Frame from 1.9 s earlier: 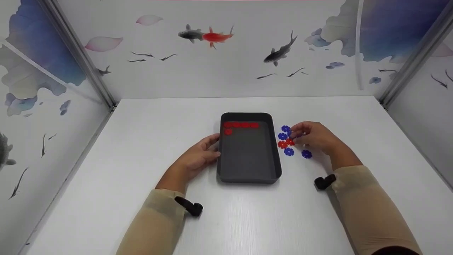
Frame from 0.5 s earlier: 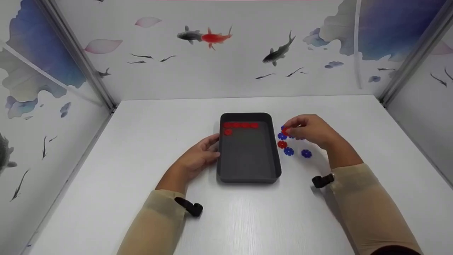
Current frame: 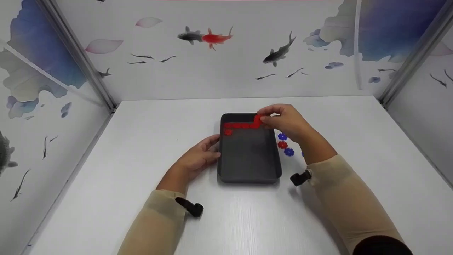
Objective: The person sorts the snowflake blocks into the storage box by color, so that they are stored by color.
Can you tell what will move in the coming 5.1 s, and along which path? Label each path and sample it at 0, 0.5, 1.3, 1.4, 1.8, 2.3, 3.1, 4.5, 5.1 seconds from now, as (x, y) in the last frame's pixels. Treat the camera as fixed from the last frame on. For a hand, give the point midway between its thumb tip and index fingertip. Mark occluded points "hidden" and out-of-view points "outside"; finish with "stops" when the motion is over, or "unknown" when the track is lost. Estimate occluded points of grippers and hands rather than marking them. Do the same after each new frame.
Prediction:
red snowflake block: (258, 119) (241, 116) (237, 131) stops
red snowflake block: (282, 145) (282, 145) (282, 145) (282, 145) (282, 145) (282, 145) (282, 145) (283, 145) (274, 131)
right hand: (263, 117) (244, 111) (243, 126) (243, 126) (243, 124) (259, 112) (282, 128) (283, 141) (278, 124)

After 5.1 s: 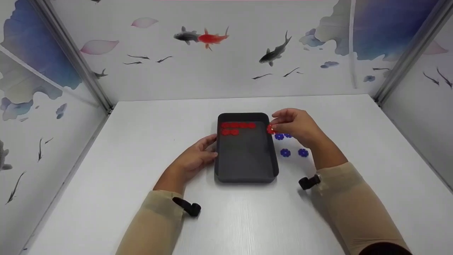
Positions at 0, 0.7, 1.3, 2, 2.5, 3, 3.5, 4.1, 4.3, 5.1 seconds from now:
red snowflake block: (271, 130) (244, 122) (245, 131) stops
right hand: (275, 123) (247, 116) (249, 126) (249, 124) (253, 117) (280, 117) (294, 122) (300, 131) stops

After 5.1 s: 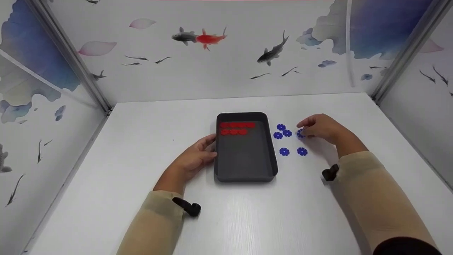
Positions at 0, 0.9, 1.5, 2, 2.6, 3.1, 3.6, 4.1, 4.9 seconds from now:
blue snowflake block: (301, 133) (247, 121) (227, 125) (225, 138) (223, 141) stops
right hand: (301, 131) (251, 118) (230, 120) (228, 132) (229, 133) (226, 130) (233, 116) (275, 113) (300, 143)

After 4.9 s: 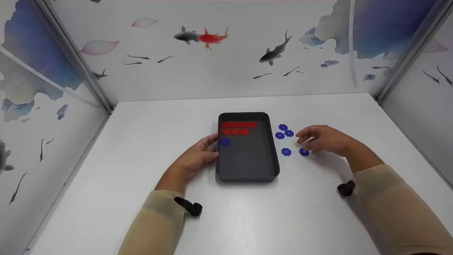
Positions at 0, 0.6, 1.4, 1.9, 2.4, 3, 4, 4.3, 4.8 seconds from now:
blue snowflake block: (304, 152) (305, 152) (302, 148) (282, 132) (253, 124) (236, 118) (234, 141) stops
right hand: (302, 144) (306, 152) (305, 145) (285, 132) (257, 121) (239, 117) (241, 132) (242, 124) (257, 115)

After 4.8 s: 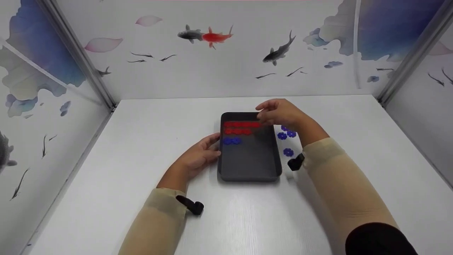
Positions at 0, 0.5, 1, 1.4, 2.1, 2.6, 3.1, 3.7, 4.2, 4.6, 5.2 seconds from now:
blue snowflake block: (285, 128) (285, 128) (285, 128) (285, 128) (286, 126) (285, 121) (258, 124) (242, 126) (244, 137) (245, 139) (246, 141)
right hand: (260, 115) (282, 115) (286, 122) (287, 125) (287, 125) (287, 116) (263, 119) (245, 122) (247, 131) (249, 133) (253, 115)

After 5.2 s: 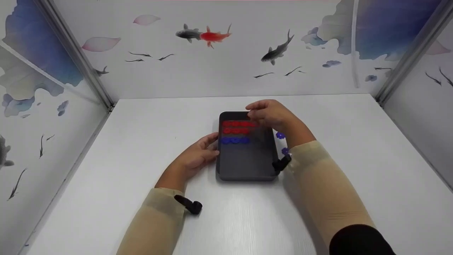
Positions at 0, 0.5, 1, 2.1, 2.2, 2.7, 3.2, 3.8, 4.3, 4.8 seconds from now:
blue snowflake block: (290, 133) (290, 133) (290, 133) (290, 133) (290, 133) (292, 134) (275, 122) (255, 130) (253, 136) (254, 139)
right hand: (251, 114) (281, 116) (293, 121) (292, 133) (292, 133) (294, 131) (279, 117) (258, 125) (257, 130) (253, 132)

